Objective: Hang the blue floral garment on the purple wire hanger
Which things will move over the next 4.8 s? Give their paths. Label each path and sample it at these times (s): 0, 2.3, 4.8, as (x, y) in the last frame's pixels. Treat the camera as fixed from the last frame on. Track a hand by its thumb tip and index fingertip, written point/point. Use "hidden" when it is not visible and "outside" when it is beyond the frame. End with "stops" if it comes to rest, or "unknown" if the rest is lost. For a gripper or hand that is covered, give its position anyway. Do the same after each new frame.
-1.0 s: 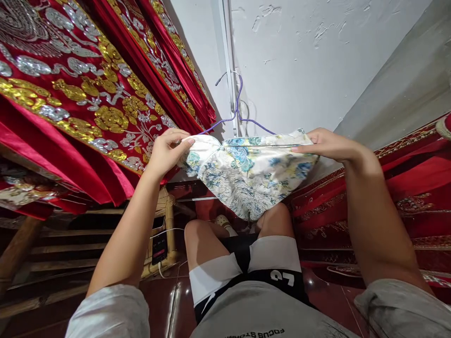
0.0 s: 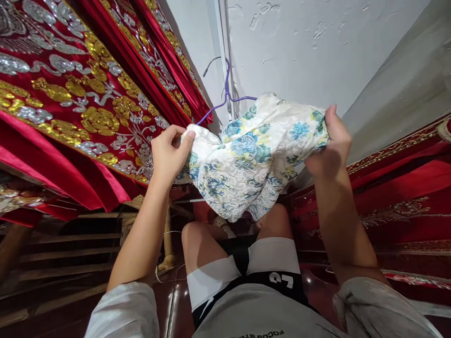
blue floral garment: (250, 158) (231, 181) (247, 190)
purple wire hanger: (228, 106) (219, 131) (219, 131)
right hand: (333, 108)/(301, 108) (240, 204)/(243, 217) (247, 183)/(237, 196)

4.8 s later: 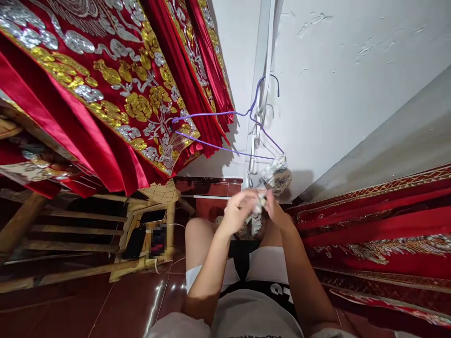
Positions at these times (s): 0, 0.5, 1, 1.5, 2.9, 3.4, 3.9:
blue floral garment: (266, 195) (262, 220) (243, 200) (244, 188) (254, 177) (218, 234) (237, 190)
purple wire hanger: (243, 125) (243, 125) (243, 125) (266, 138) (257, 121) (183, 173) (275, 145)
left hand: (254, 200)/(256, 203) (250, 216)/(237, 226) (214, 194)/(208, 199) (224, 154)/(219, 155) (192, 142)/(196, 141) (188, 139)/(206, 162) (222, 171)/(240, 181)
right hand: (267, 188)/(252, 200) (275, 196)/(267, 197) (280, 166)/(272, 162) (281, 180)/(271, 178) (350, 128)/(319, 127) (261, 217)/(249, 182) (295, 183)/(302, 155)

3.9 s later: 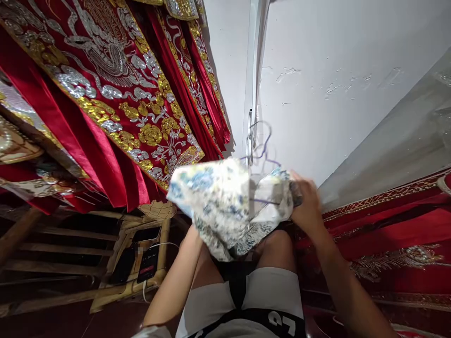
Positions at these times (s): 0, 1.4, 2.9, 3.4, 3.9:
blue floral garment: (231, 205) (239, 202) (240, 185) (255, 193) (253, 232)
purple wire hanger: (264, 163) (250, 152) stops
left hand: (218, 187)/(234, 196) (221, 234)/(205, 225) (181, 157)/(187, 159) (221, 199)/(222, 199) (255, 216)/(257, 219)
right hand: (285, 198)/(289, 172) (251, 239)/(254, 253) (248, 201)/(250, 210) (260, 216)/(260, 223) unknown

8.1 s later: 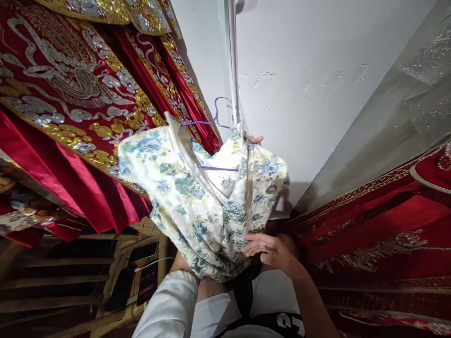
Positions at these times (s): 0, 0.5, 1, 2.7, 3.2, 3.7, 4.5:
blue floral garment: (211, 202) (231, 210) (224, 206) (237, 190) (243, 192) (249, 231) (235, 224)
right hand: (261, 259)/(243, 240) (251, 239)/(251, 242) (249, 226)/(251, 237) (243, 189)/(243, 199) (248, 224)/(248, 235) (251, 211)/(233, 219) (248, 184)/(242, 176)

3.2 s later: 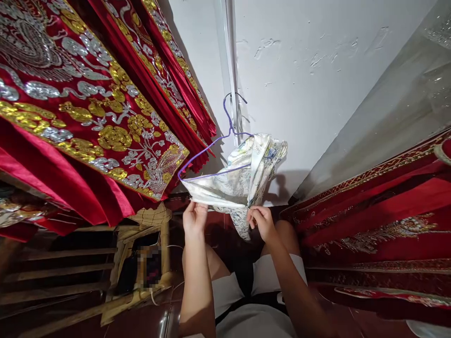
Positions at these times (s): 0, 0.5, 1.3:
blue floral garment: (243, 180) (251, 219) (236, 212)
left hand: (193, 198)/(194, 187) (241, 208)/(244, 209) (210, 224)/(206, 233)
right hand: (249, 211)/(249, 222) (253, 198)/(234, 207) (248, 171)/(242, 164)

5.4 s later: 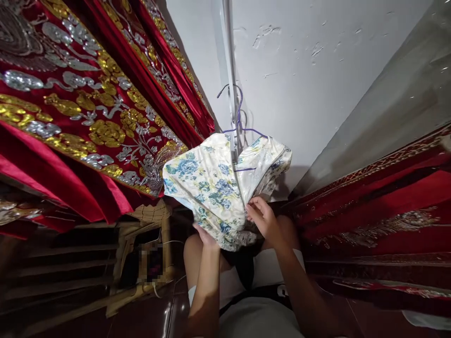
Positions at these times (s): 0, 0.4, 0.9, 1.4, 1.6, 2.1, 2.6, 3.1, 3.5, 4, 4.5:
blue floral garment: (224, 190) (230, 182) (239, 175) (245, 180) (246, 181) (238, 177) (240, 174) (254, 204) (242, 233) (230, 203) (233, 197)
left hand: (228, 218)/(226, 206) (225, 209)/(223, 201) (244, 212)/(241, 206) (250, 210)/(246, 216) (239, 186)/(236, 176) (232, 160)/(233, 163) (180, 174)/(191, 173) (234, 200)/(237, 203) (243, 209)/(243, 197) (214, 191)/(210, 200) (189, 186)/(193, 186)
right hand: (245, 207)/(247, 210) (241, 209)/(248, 221) (247, 211)/(247, 220) (246, 144)/(244, 153) (244, 158)/(239, 167) (239, 168)/(236, 176) (244, 203)/(243, 212) (254, 198)/(250, 206) (243, 212)/(235, 207) (247, 170)/(237, 151) (268, 175)/(262, 173)

